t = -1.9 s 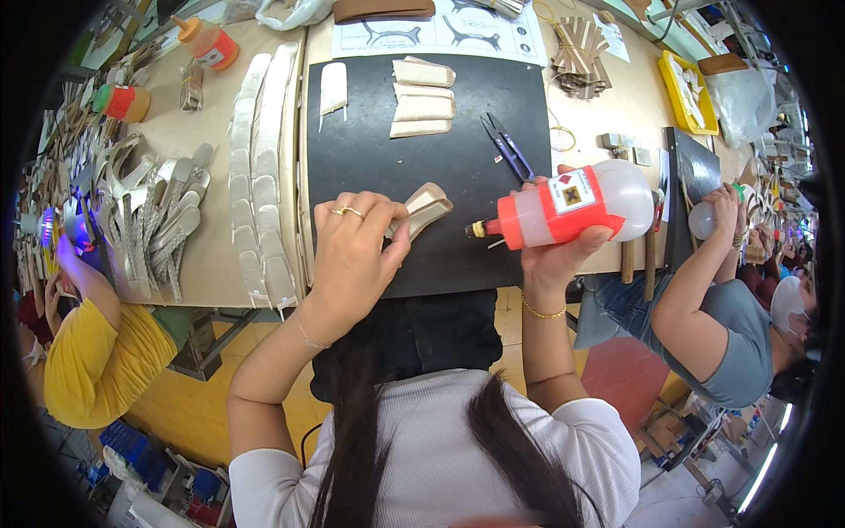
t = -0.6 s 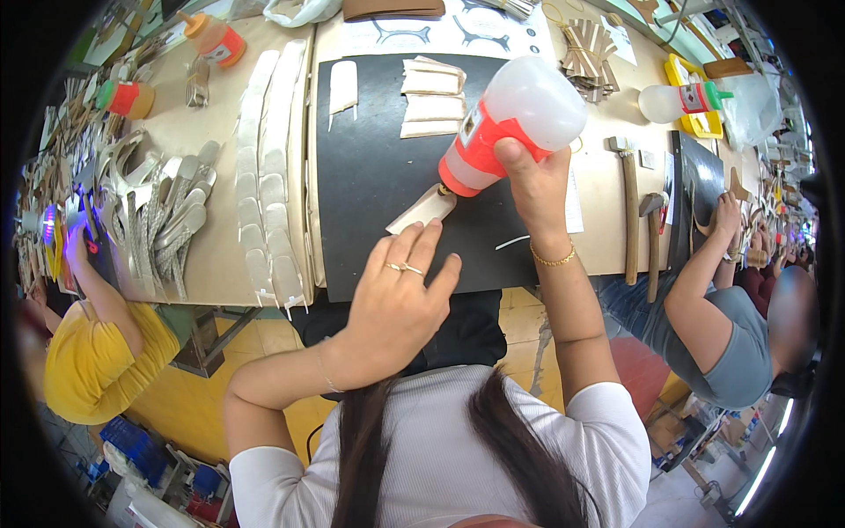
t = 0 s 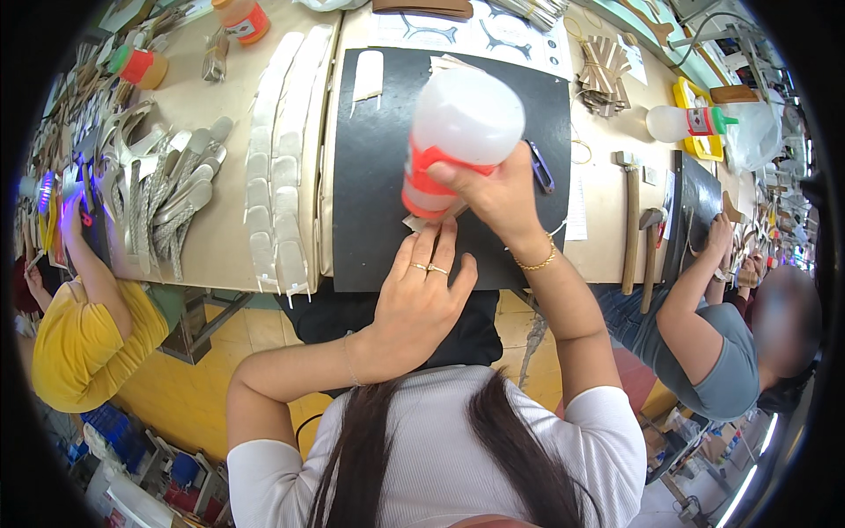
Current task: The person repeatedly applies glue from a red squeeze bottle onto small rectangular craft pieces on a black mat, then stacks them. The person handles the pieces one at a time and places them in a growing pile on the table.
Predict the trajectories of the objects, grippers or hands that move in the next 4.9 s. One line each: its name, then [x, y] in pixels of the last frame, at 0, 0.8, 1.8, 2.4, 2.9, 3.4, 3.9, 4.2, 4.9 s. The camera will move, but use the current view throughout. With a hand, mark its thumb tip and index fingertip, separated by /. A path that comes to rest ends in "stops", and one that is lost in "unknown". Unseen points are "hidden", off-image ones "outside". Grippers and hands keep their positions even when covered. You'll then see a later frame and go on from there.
red squeeze glue bottle: [456, 139] [520, 141] [502, 230] [594, 201] [600, 196] [526, 126] [461, 141] [525, 122] [567, 178]
small beige rectangular piece: [422, 222] [422, 222] [422, 222] [441, 201] [462, 106] stops
left hand: [454, 286]/[463, 256] [451, 277]/[458, 251] [417, 219]/[411, 198] [420, 204]/[420, 191] [427, 121]/[422, 99] [445, 282]/[454, 252] [450, 280]/[456, 252] [452, 276]/[456, 248] [432, 225]/[444, 197]
right hand: [419, 173]/[434, 127] [483, 160]/[508, 123] [484, 265]/[515, 183] [633, 230]/[604, 165] [637, 223]/[612, 162] [508, 134]/[512, 107] [427, 172]/[435, 129] [501, 135]/[500, 104] [573, 207]/[587, 146]

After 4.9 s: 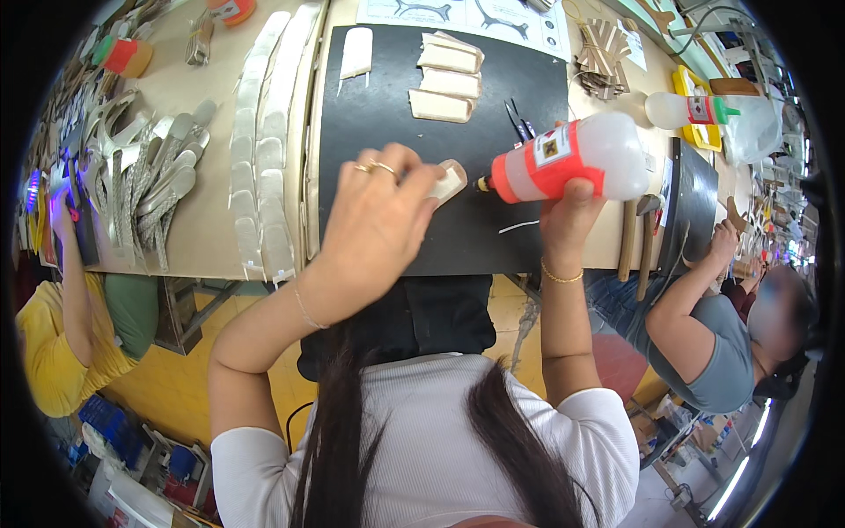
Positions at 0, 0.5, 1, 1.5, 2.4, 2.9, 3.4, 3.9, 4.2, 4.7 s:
red squeeze glue bottle: [565, 160] [552, 183] [540, 190] [569, 194] [554, 180] [560, 182] [563, 181] [539, 112] [504, 95] [442, 121]
small beige rectangular piece: [446, 182] [446, 182] [446, 182] [446, 182] [437, 186] [443, 101] [440, 108] stops
left hand: [422, 207]/[435, 177] [407, 191]/[405, 163] [410, 197]/[407, 171] [409, 197]/[406, 175] [406, 203]/[401, 183] [413, 104]/[406, 82] [426, 66]/[416, 43] [454, 251]/[454, 210] [449, 276]/[458, 234] [446, 273]/[456, 232]
right hand: [572, 190]/[586, 128] [555, 213]/[573, 144] [532, 221]/[553, 153] [590, 230]/[569, 157] [592, 199]/[552, 151] [599, 199]/[557, 152] [600, 197]/[559, 152] [535, 120]/[530, 89] [481, 101]/[486, 77] [421, 139]/[428, 100]

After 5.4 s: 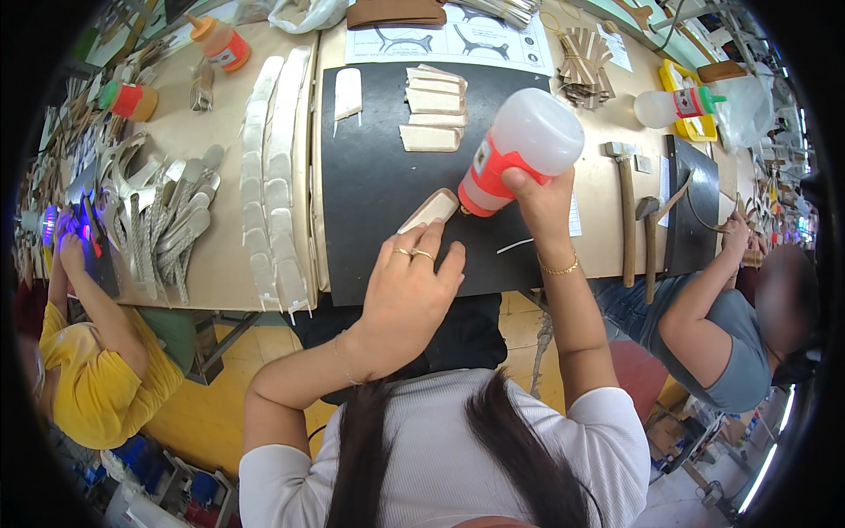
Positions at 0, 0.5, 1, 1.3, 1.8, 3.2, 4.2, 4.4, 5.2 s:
red squeeze glue bottle: [518, 153] [532, 187] [507, 213] [525, 204] [545, 194] [576, 174] [413, 163] [497, 125] [530, 175]
small beige rectangular piece: [430, 213] [430, 213] [430, 213] [430, 213] [432, 224] [430, 124] stops
left hand: [454, 278]/[456, 243] [410, 223]/[405, 195] [413, 230]/[408, 207] [416, 233]/[408, 213] [419, 231]/[415, 218] [403, 157]/[403, 132] [445, 291]/[447, 263] [447, 293]/[450, 260] [410, 233]/[410, 206]
right hand: [499, 167]/[510, 129] [522, 214]/[543, 161] [526, 235]/[507, 177] [557, 226]/[522, 170] [581, 214]/[543, 165] [611, 186]/[578, 133] [394, 186]/[402, 141] [468, 135]/[473, 102] [517, 195]/[540, 143]

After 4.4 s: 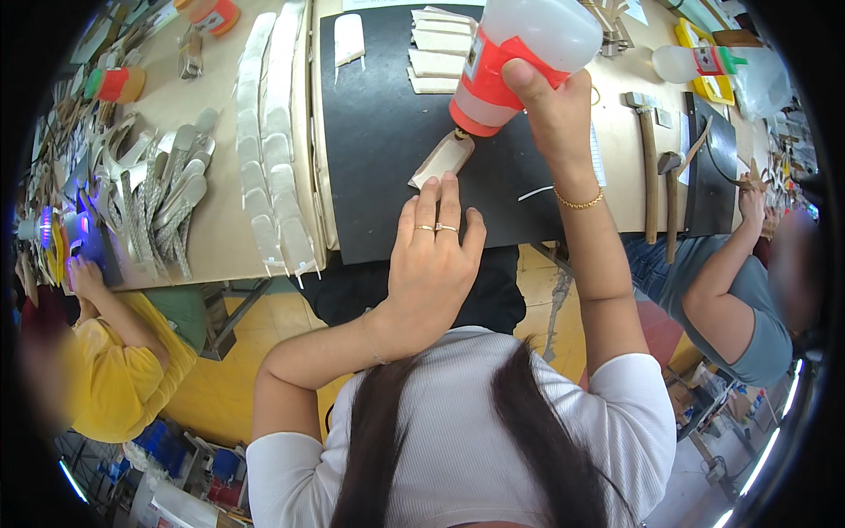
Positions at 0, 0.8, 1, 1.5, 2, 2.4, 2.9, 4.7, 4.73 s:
red squeeze glue bottle: [518, 59] [555, 115] [549, 124] [498, 178] [584, 151] [595, 144] [602, 146] [452, 108] [452, 109]
small beige rectangular piece: [441, 161] [441, 161] [441, 161] [441, 161] [441, 161] [449, 160] [446, 15] stops
left hand: [465, 246]/[468, 210] [424, 180]/[422, 151] [418, 173]/[410, 141] [418, 175]/[410, 146] [423, 182]/[418, 162] [423, 182]/[418, 168] [428, 12]/[430, 5] [469, 246]/[466, 213] [469, 246]/[467, 213]
right hand: [487, 68]/[489, 38] [543, 135]/[563, 84] [532, 148]/[560, 98] [494, 209]/[512, 130] [623, 175]/[584, 115] [634, 168]/[599, 109] [643, 162]/[606, 114] [424, 138]/[438, 88] [418, 144]/[432, 91]

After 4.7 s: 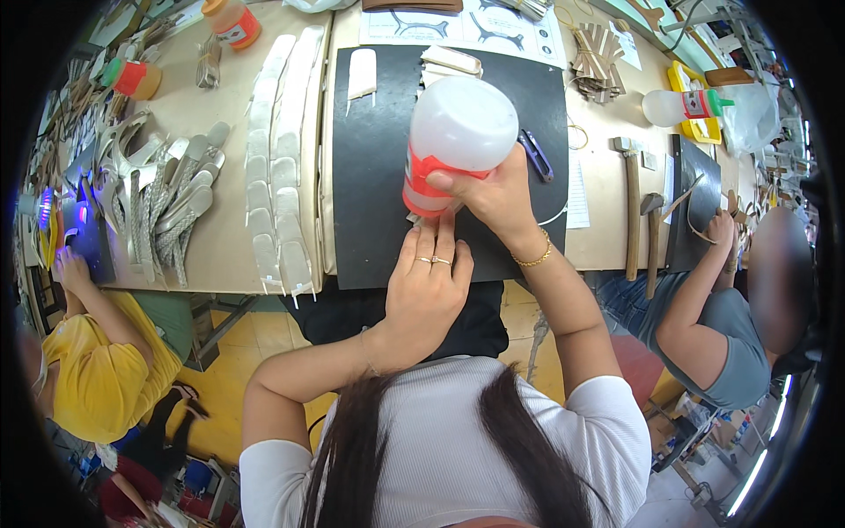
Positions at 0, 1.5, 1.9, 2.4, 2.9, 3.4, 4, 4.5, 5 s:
red squeeze glue bottle: [454, 147] [520, 200] [565, 196] [581, 190] [588, 192] [512, 105] [432, 122] [487, 98] [544, 128]
small beige rectangular piece: [448, 201] [448, 201] [448, 201] [447, 193] [449, 62] stops
left hand: [458, 274]/[459, 242] [424, 203]/[418, 167] [419, 205]/[408, 187] [424, 200]/[418, 196] [438, 48]/[434, 41] [455, 278]/[462, 240] [464, 271]/[463, 238] [464, 276]/[467, 233] [439, 220]/[449, 195]
right hand: [422, 177]/[437, 128] [519, 231]/[537, 164] [588, 225]/[572, 161] [613, 214]/[587, 158] [619, 211]/[596, 160] [498, 117]/[495, 89] [406, 148]/[412, 115] [457, 113]/[467, 82] [544, 145]/[542, 101]

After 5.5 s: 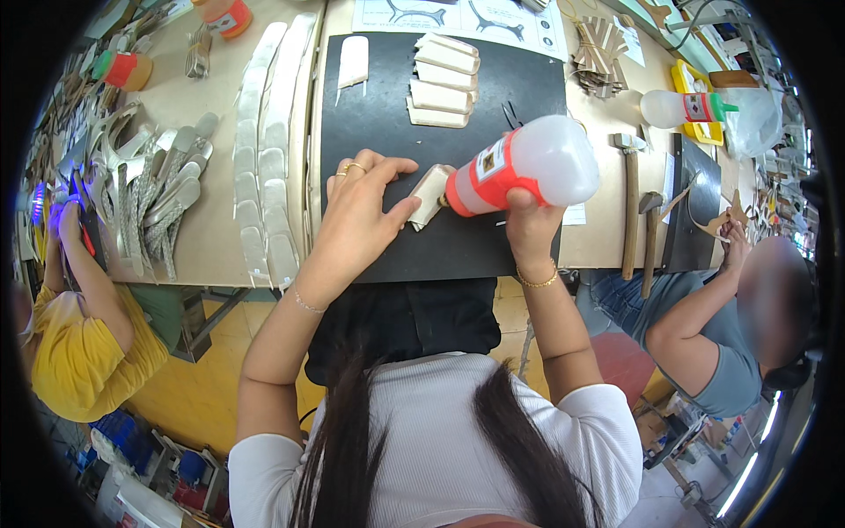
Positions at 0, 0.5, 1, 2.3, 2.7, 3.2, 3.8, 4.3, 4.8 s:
red squeeze glue bottle: [518, 168] [538, 165] [507, 186] [536, 119] [497, 111] [524, 107] [543, 136] [528, 176] [550, 175]
left hand: [410, 202]/[409, 167] [411, 203]/[409, 179] [410, 203]/[409, 181] [439, 259]/[450, 225] [434, 262]/[444, 232] [438, 258]/[444, 231] [432, 225]/[440, 202] [412, 186]/[411, 161] [414, 189]/[408, 163]
right hand: [499, 194]/[525, 143] [542, 185]/[556, 138] [490, 217]/[515, 153] [531, 131]/[528, 101] [480, 121]/[483, 95] [509, 107]/[513, 84] [547, 150]/[545, 116] [519, 198]/[543, 145] [578, 200]/[564, 142]

